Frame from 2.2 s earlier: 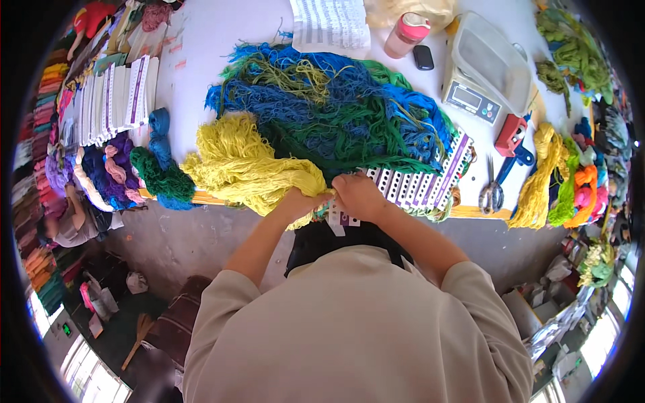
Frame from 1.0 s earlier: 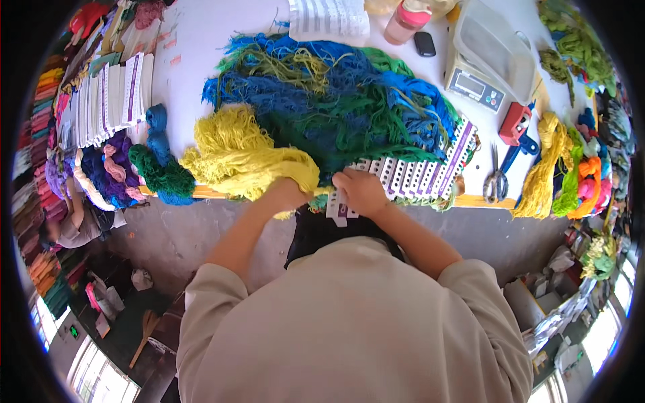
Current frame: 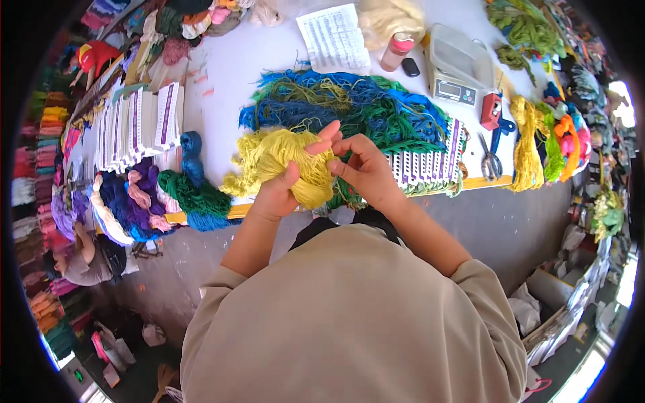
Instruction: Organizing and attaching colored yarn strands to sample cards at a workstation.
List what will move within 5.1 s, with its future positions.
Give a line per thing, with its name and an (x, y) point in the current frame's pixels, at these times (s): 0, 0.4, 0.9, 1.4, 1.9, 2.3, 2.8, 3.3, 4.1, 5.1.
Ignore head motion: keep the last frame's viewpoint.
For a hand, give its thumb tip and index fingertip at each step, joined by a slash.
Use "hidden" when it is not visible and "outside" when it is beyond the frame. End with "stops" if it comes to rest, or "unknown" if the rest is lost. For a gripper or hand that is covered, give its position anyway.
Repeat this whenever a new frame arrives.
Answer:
yellow yarn bundle: (287, 163) (295, 171) (265, 164) (285, 165) (303, 165) (305, 164) (301, 162) (301, 160) (297, 153) (298, 160)
left hand: (285, 163)/(331, 140) (276, 165)/(321, 165) (141, 152)/(161, 124) (321, 159)/(326, 159) (373, 168)/(371, 174) (374, 171)/(373, 179) (360, 172)/(359, 175) (355, 166)/(356, 169) (299, 165)/(308, 160) (359, 181)/(350, 171)
right hand: (332, 165)/(336, 156) (351, 168)/(348, 168) (532, 148)/(529, 149) (419, 146)/(417, 145) (382, 166)/(380, 163) stops

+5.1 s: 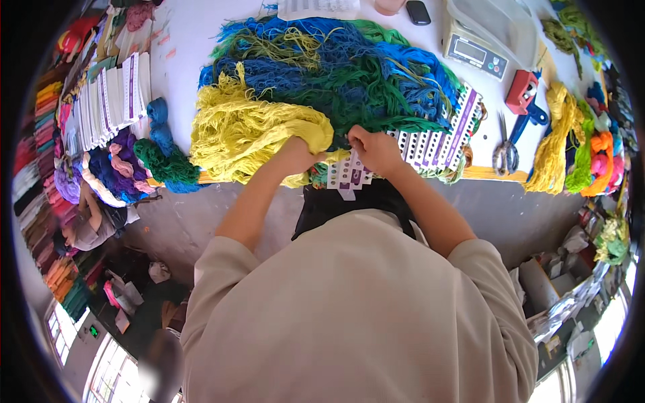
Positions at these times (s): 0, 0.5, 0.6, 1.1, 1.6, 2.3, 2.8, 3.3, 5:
yellow yarn bundle: (254, 134) (258, 136) (258, 136) (261, 136) (260, 137) (258, 135) (253, 131) (220, 155) (270, 135)
left hand: (325, 159)/(318, 144) (342, 162)/(333, 155) (341, 160)/(334, 149) (339, 154)/(337, 144) (340, 151)/(336, 141) (332, 157)/(326, 153) (308, 151)/(293, 142) (215, 146)/(275, 111) (359, 141)/(355, 146)
right hand: (355, 142)/(354, 140) (354, 147)/(355, 141) (354, 157)/(356, 147) (353, 152)/(353, 140) (351, 148)/(355, 141) (354, 154)/(352, 144) (350, 150)/(349, 144) (312, 142)/(315, 133) (369, 135)/(369, 135)

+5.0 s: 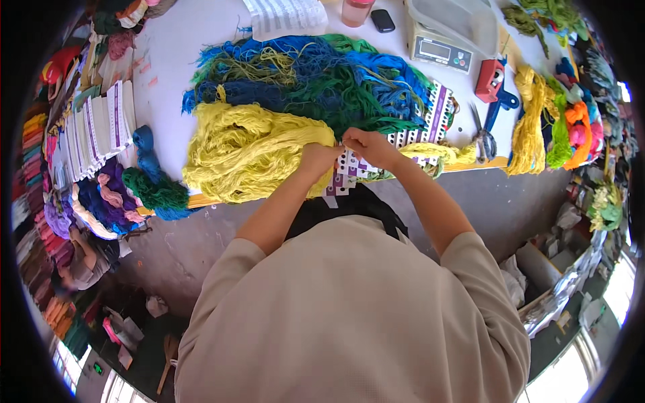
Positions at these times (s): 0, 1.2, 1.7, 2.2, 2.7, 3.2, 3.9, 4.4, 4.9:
yellow yarn bundle: (257, 151) (254, 149) (253, 146) (259, 146) (258, 147) (263, 152) (231, 147) (255, 147) (258, 145)
white and purple sample card: (352, 164) (354, 165) (353, 166) (351, 171) (353, 171) (363, 175) (353, 171) stops
left hand: (341, 148)/(338, 154) (321, 148)/(321, 152) (321, 148)/(322, 151) (342, 155)/(347, 158) (333, 154)/(336, 152) (352, 168)/(349, 169) (253, 144)/(256, 140) (329, 157)/(325, 146) (333, 166)/(322, 158)
right hand: (350, 141)/(350, 141) (348, 146)/(352, 144) (348, 150)/(351, 146) (347, 153)/(348, 145) (344, 151)/(346, 147) (353, 160)/(354, 152) (353, 157)/(354, 145) (352, 149)/(350, 146) (353, 149)/(352, 148)

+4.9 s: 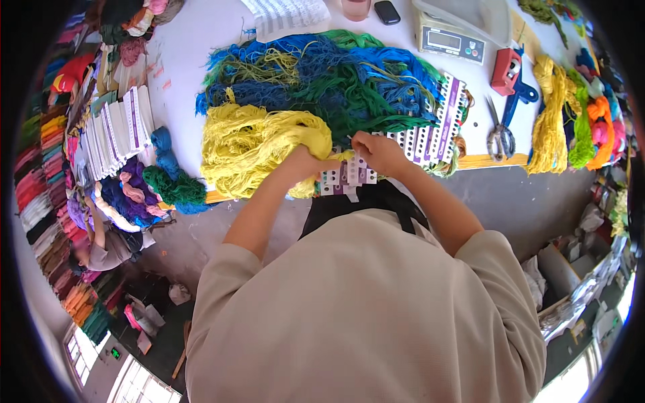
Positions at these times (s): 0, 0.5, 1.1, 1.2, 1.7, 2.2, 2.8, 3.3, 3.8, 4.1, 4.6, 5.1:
yellow yarn bundle: (262, 147) (265, 150) (235, 152) (227, 165) (197, 199) (174, 195) (202, 190) (205, 167) (270, 145) (270, 144) (268, 142) (264, 143)
left hand: (337, 165)/(327, 157) (343, 157)/(336, 147) (247, 145)/(273, 139) (219, 162)/(252, 148) (165, 199)/(190, 197) (107, 185)/(116, 154) (97, 206)/(98, 196) (172, 167)/(178, 147) (356, 141)/(353, 144) (357, 140)/(355, 143) (336, 139)/(337, 144) (329, 136)/(328, 139)
right hand: (358, 147)/(358, 146) (350, 154)/(356, 146) (348, 145)/(350, 141) (326, 145)/(330, 136) (255, 168)/(254, 172) (543, 168)/(536, 171) (585, 153)/(582, 155) (486, 133)/(481, 137) (367, 137)/(367, 134) (364, 137)/(366, 132) (368, 139)/(370, 136) (368, 141)/(371, 138)

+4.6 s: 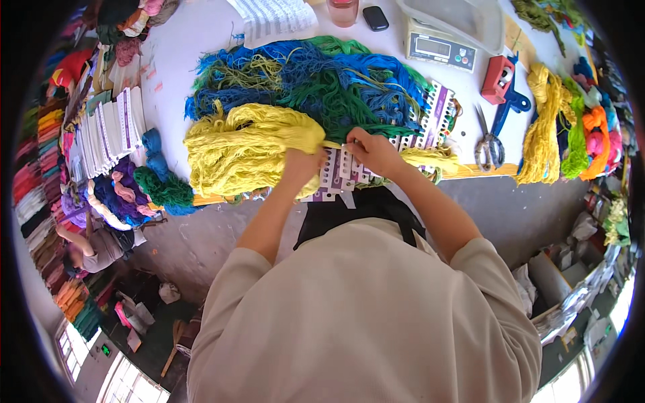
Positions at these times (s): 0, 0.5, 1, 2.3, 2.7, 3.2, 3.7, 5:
yellow yarn bundle: (252, 147) (247, 149) (256, 151) (233, 147) (253, 143) (255, 141) stops
left hand: (319, 146)/(320, 151) (311, 143)/(310, 146) (340, 157)/(351, 149) (285, 137)/(287, 139) (329, 153)/(327, 146) (323, 162)/(316, 159) (340, 152)/(333, 151) (329, 160)/(326, 152)

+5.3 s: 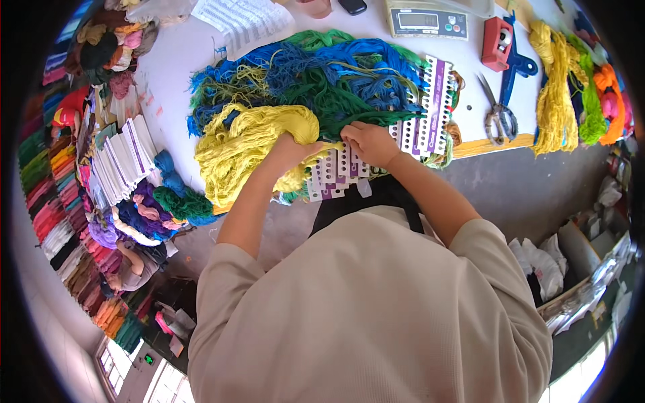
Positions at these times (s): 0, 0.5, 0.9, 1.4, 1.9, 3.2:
yellow yarn bundle: (252, 147) (244, 147) (190, 217) (196, 229) (203, 249) (192, 213)
left hand: (322, 146)/(310, 141) (291, 142)/(285, 131) (165, 210)/(181, 175) (160, 236)/(196, 184) (158, 240)/(193, 227) (126, 199)/(128, 181)
right hand: (349, 140)/(348, 139) (345, 138)/(345, 137) (277, 164)/(276, 152) (234, 207)/(238, 203) (233, 224)/(235, 212) (541, 131)/(533, 133)

